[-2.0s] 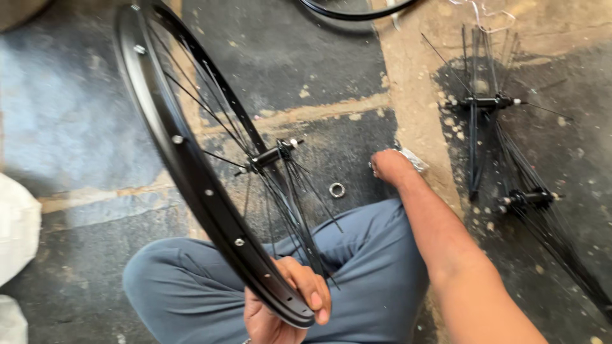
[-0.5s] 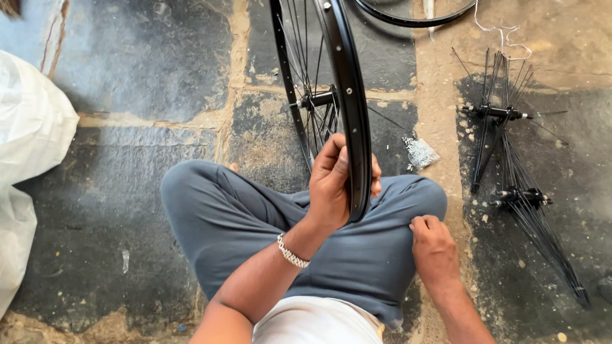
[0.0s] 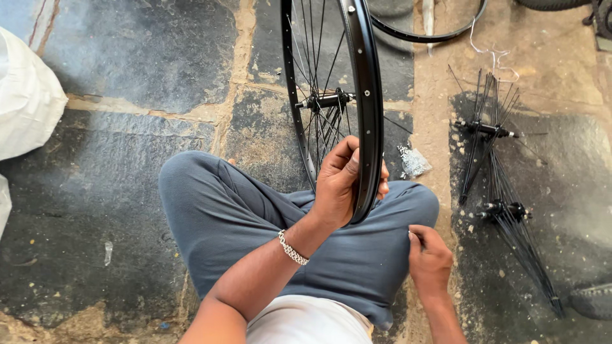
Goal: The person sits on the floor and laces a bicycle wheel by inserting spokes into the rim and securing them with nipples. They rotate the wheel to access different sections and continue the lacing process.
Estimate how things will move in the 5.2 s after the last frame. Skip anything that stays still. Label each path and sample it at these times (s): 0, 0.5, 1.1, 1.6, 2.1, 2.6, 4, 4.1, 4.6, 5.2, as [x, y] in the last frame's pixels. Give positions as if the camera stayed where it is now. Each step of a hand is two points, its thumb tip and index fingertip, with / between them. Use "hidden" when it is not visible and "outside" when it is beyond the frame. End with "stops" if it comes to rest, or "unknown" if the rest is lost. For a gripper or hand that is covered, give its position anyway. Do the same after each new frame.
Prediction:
small silver spoke nipple: [410, 232] [410, 235] [413, 238] [416, 241] [417, 205] [379, 175] hidden hidden hidden hidden
left hand: [355, 151]/[367, 158] [358, 155]/[370, 162] [357, 157]/[367, 164] [359, 157]/[371, 163] [359, 155]/[370, 163] [361, 157]/[372, 162] [368, 156]/[378, 161] [367, 157]/[378, 162] [363, 156]/[374, 162] [358, 156]/[378, 151]
right hand: [413, 234]/[413, 228] [414, 240]/[417, 233] [399, 247]/[394, 240] [420, 240]/[412, 233] [428, 208]/[419, 204] [378, 179]/[389, 172] [379, 174]/[388, 166] [378, 174]/[387, 165] [377, 176]/[379, 166] [373, 179]/[374, 165]

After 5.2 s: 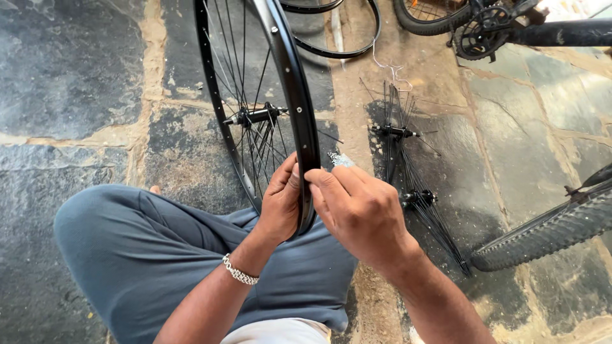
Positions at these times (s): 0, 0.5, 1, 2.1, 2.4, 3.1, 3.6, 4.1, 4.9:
small silver spoke nipple: hidden hidden hidden hidden hidden [317, 174] [305, 175] [305, 172] [314, 155]
left hand: [296, 167]/[314, 160] [297, 164]/[310, 164] [298, 167]/[309, 169] [300, 165]/[312, 166] [304, 157]/[322, 167] [301, 155]/[321, 170] [291, 163]/[313, 167] [324, 211]/[314, 200] [316, 207]/[306, 200]
right hand: [315, 189]/[315, 175] [311, 181]/[317, 173] [314, 185]/[319, 175] [315, 184]/[321, 176] [317, 182]/[316, 173] [321, 267]/[328, 265] [316, 315]/[305, 308] [307, 322]/[301, 308] [321, 284]/[311, 278]

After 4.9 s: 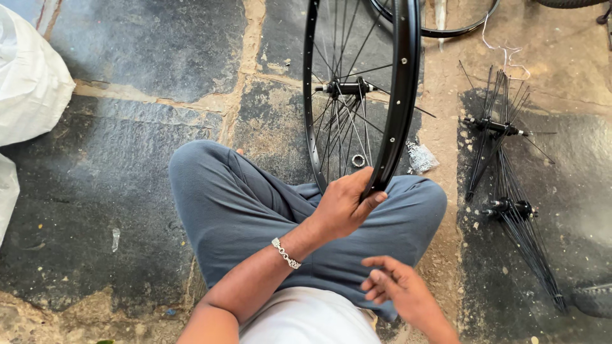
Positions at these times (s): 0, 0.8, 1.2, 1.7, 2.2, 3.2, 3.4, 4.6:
black spoked bicycle wheel: [353, 88] [365, 98] [362, 100] [360, 101] [361, 101] [361, 99] [362, 99] [319, 97]
small silver spoke nipple: [392, 140] [409, 164] [408, 168] [402, 168] [396, 171] [400, 155] [404, 155] [378, 123]
left hand: [385, 193]/[375, 184] [378, 188]/[371, 196] [373, 184]/[368, 177] [362, 184]/[364, 161] [370, 184]/[367, 175] [385, 186]/[399, 193] [385, 185]/[396, 189] [378, 155]/[390, 169]
right hand: [375, 273]/[365, 265] [402, 185]/[398, 173] [402, 186]/[399, 175] [395, 187]/[393, 176] [391, 189]/[388, 178] [401, 173]/[399, 162] [404, 175]/[401, 165] [393, 238]/[384, 236]

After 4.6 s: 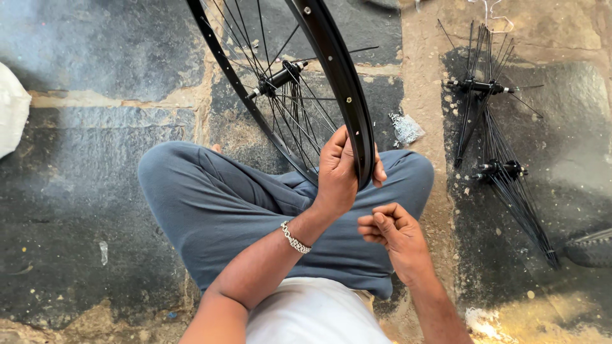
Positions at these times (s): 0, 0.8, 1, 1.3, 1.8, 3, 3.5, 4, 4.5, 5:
left hand: [353, 134]/[367, 147] [355, 138]/[370, 144] [355, 138]/[371, 144] [356, 137]/[369, 145] [357, 138]/[370, 144] [355, 155]/[363, 149] [353, 155]/[366, 139] [353, 157]/[366, 132] stops
right hand: [381, 216]/[373, 214] [389, 168]/[391, 163] [376, 164]/[383, 156] [371, 164]/[376, 155] [368, 165]/[375, 155] [371, 165]/[370, 156] [367, 164]/[370, 153] [361, 166]/[370, 151] stops

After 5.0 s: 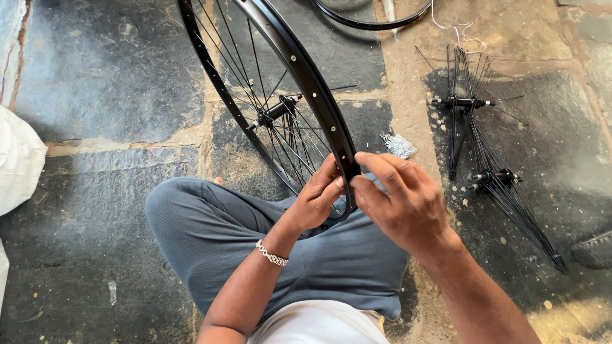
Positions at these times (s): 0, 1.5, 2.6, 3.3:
left hand: [343, 177]/[354, 155] [343, 178]/[355, 162] [344, 175]/[355, 172] [342, 178]/[354, 169]

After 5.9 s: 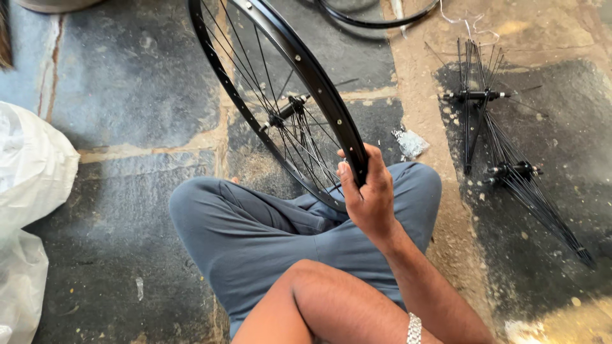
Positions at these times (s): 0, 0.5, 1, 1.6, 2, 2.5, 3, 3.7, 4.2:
black spoked bicycle wheel: [284, 109] [284, 108] [291, 105] [314, 114] [305, 114] [292, 109] [253, 135] [319, 111] [351, 86]
right hand: [344, 164]/[349, 150] [343, 163]/[350, 148] [331, 167]/[343, 151] [321, 170]/[336, 145] [312, 173]/[327, 148] [319, 180]/[334, 160] [343, 142]/[358, 136] [397, 80]/[414, 72] [418, 116]/[421, 109]

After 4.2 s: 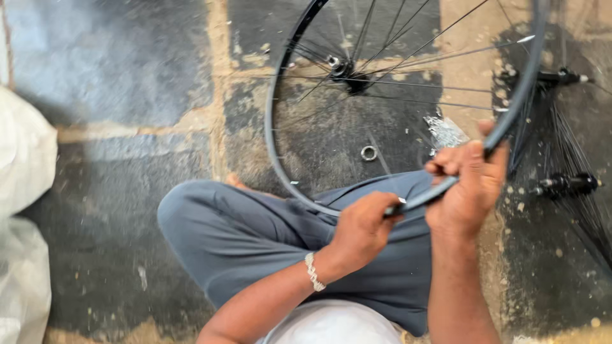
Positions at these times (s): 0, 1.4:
black spoked bicycle wheel: [387, 81] [343, 98]
left hand: [402, 216]/[399, 201] [294, 71]/[290, 43]
right hand: [479, 144]/[483, 125] [408, 192]/[429, 168]

